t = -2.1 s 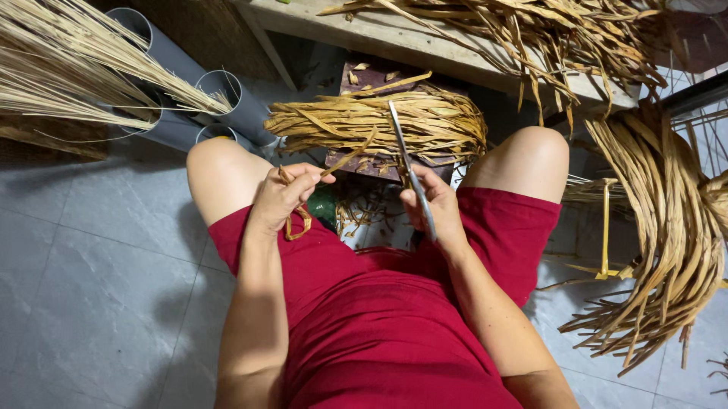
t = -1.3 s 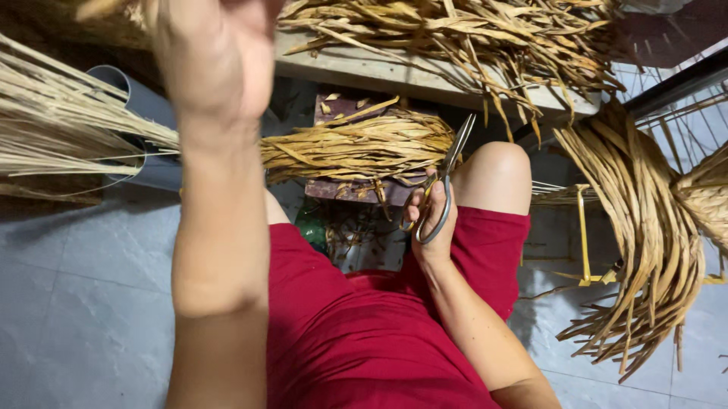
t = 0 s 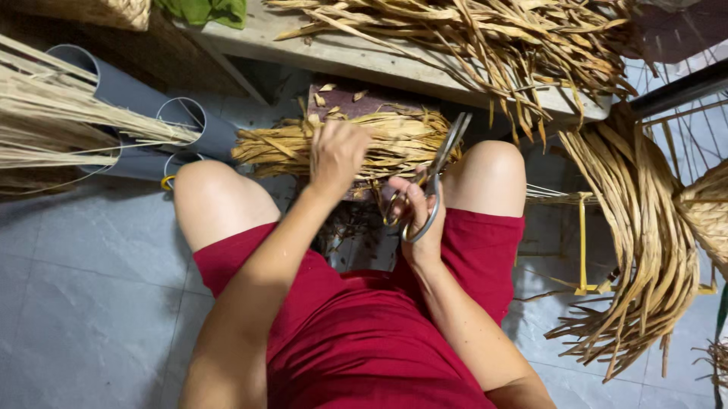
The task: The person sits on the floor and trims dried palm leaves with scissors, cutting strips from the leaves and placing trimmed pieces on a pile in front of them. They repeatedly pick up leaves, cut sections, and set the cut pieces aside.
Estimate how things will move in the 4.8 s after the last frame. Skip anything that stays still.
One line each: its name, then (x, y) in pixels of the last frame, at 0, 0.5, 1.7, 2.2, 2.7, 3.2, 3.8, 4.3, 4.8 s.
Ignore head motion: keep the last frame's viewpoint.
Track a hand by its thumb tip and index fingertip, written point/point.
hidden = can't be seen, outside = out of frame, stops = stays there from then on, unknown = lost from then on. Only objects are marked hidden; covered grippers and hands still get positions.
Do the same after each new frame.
metal scissors: (435, 173) (444, 176) (417, 181) (384, 192) (374, 190) (370, 195) (384, 195) (420, 195) (394, 197)
long golden dried leaf strip: (370, 159) (390, 197) (318, 219) (327, 226) (351, 228) (357, 227) (331, 226) (252, 199) (227, 251)
left hand: (368, 137)/(369, 132) (374, 206)/(366, 204) (298, 160)/(297, 145) (326, 180)/(323, 165) (347, 189)/(352, 179) (351, 192)/(354, 187) (308, 178)/(318, 177) (144, 147)/(158, 138) (58, 161)/(81, 146)
right hand: (415, 185)/(418, 169) (415, 190)/(420, 185) (399, 194)/(418, 172) (373, 218)/(387, 183) (365, 221)/(383, 187) (359, 227)/(377, 191) (373, 213)/(383, 190) (414, 201)/(404, 201) (390, 200)/(381, 201)

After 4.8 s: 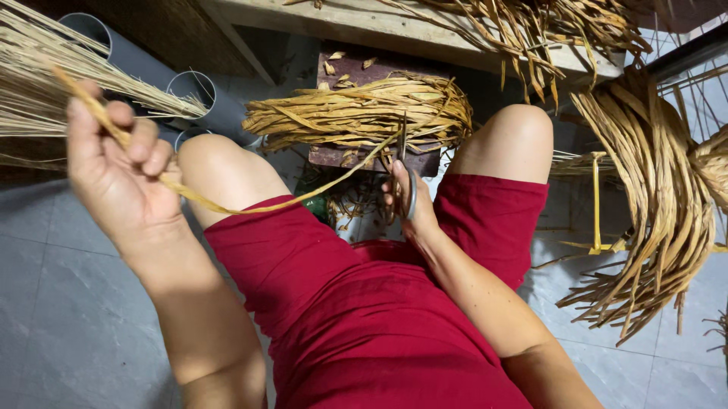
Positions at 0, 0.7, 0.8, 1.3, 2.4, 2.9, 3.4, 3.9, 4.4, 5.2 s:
metal scissors: (402, 164) (369, 172) (368, 173) (390, 162) (447, 151) (440, 150) (438, 147) (421, 143) (410, 144) (398, 151)
long golden dried leaf strip: (239, 211) (349, 185) (348, 188) (312, 202) hidden hidden hidden hidden hidden hidden
bent golden dried leaf strip: hidden hidden hidden hidden hidden hidden hidden hidden (288, 123) (318, 95)
left hand: (73, 108)/(95, 95) (355, 155)/(353, 150) (349, 153)/(348, 153) (313, 172)/(312, 173) unknown
right hand: (398, 165)/(389, 169) (361, 197)/(371, 170) (361, 202)/(372, 171) (379, 185)/(384, 163) (441, 158)/(433, 147) (431, 156)/(423, 149) (429, 155)/(421, 149) (409, 152)/(406, 145) (397, 159)/(398, 152) (391, 176)/(401, 151)

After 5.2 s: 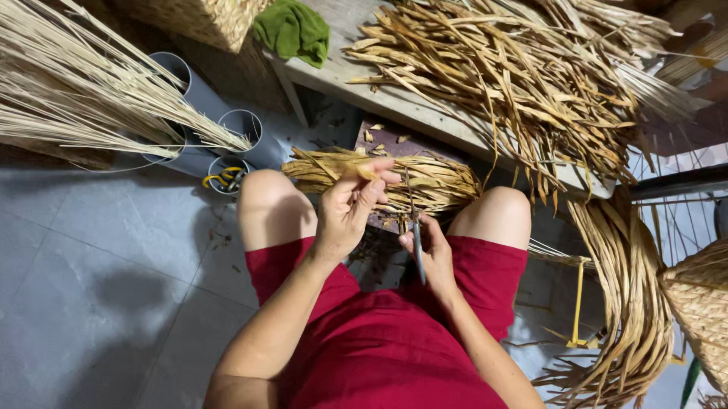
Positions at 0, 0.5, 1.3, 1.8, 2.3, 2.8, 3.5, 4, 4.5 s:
metal scissors: (414, 218) (440, 217) (415, 204) (408, 205) (423, 212) (411, 197) (410, 240) (388, 261) (407, 224)
bent golden dried leaf strip: (369, 177) (370, 169) (383, 200) (384, 207) (376, 206) (327, 207) (373, 301) (368, 296) (309, 302)
left hand: (376, 182)/(386, 165) (376, 173)/(379, 151) (390, 191)/(386, 183) (388, 199)/(383, 191) (377, 198)/(377, 183) (285, 196)/(293, 186) (349, 175)/(364, 177) (366, 175)/(380, 162) (350, 218)/(368, 204)
right hand: (404, 239)/(416, 218) (420, 242)/(439, 209) (389, 243)/(427, 187) (384, 247)/(417, 189) (397, 244)/(420, 194) (409, 209)/(421, 179) (412, 237)/(415, 213) (390, 266)/(385, 240) (397, 251)/(391, 214)

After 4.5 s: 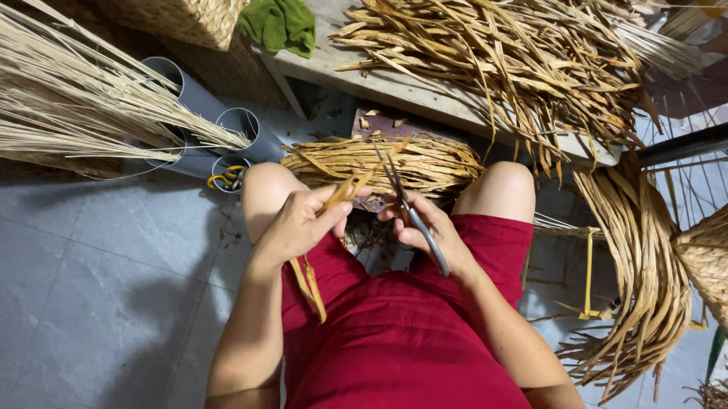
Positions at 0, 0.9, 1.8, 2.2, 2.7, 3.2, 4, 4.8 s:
metal scissors: (407, 207) (419, 215) (431, 210) (432, 209) (431, 210) (455, 201) (421, 209) (426, 204)
bent golden dried leaf strip: (314, 290) (299, 277) hidden hidden hidden hidden hidden hidden
thin brown dried leaf strip: hidden hidden hidden hidden (350, 137) (391, 174) (377, 185) (375, 179)
left hand: (348, 205)/(365, 190) (342, 135)/(330, 127) outside (364, 129)/(364, 132) (366, 143)/(367, 141) (397, 168)/(405, 158) (370, 170)/(360, 138) (367, 187)/(371, 183)
right hand: (398, 235)/(391, 199) (412, 225)/(408, 227) (424, 212)/(417, 211) (424, 215)/(418, 214) (423, 216)/(417, 215) (438, 212)/(441, 202) (400, 231)/(405, 209) (411, 241)/(419, 190)

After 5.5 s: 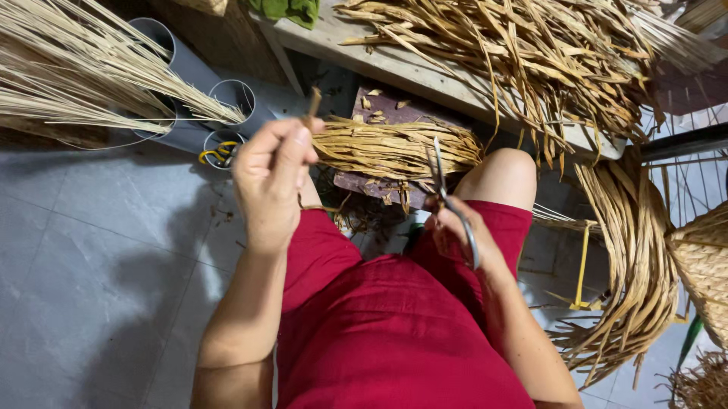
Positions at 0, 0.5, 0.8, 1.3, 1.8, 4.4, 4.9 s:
metal scissors: (442, 198) (396, 218) (396, 186) (402, 199) (402, 198) (373, 178) (373, 178)
thin brown dried leaf strip: (305, 153) (258, 122) (246, 180) (271, 169) outside hidden hidden
left hand: (301, 132)/(313, 127) (206, 91)/(238, 94) (128, 124)/(167, 121) (264, 81)/(270, 76) outside (379, 164)/(390, 169) (379, 165)/(390, 170)
right hand: (440, 214)/(427, 205) (404, 230)/(384, 222) (394, 197)/(381, 192) (396, 207)/(390, 209) (394, 203)/(396, 209) unknown

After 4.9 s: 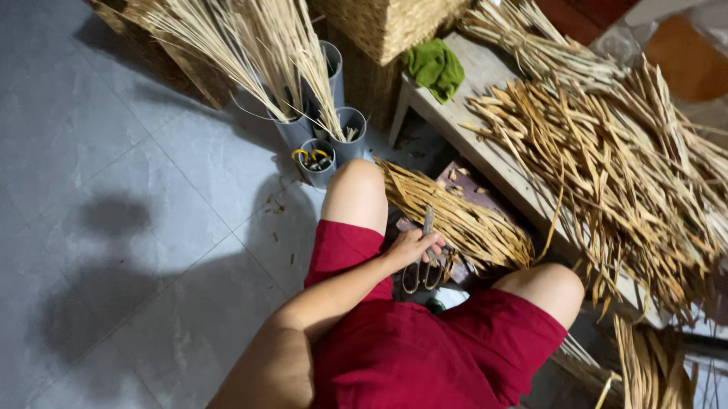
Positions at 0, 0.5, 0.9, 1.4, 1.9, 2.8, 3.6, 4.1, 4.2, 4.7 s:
metal scissors: (425, 242) (423, 247) (422, 250) (437, 252) (457, 277) (468, 273) (492, 280) (493, 271) (491, 271) (480, 267)
pale dried leaf strip: hidden hidden hidden hidden hidden (433, 201) (464, 220) (464, 231) (462, 231) (441, 211)
left hand: (438, 234)/(443, 243) (435, 236)/(441, 244) (432, 236)/(442, 248) (445, 240)/(448, 245) (431, 229)/(429, 222) (441, 223)/(443, 226) (460, 231)/(463, 222) (458, 241)/(459, 231) (456, 241)/(459, 231) (446, 222)/(458, 224)

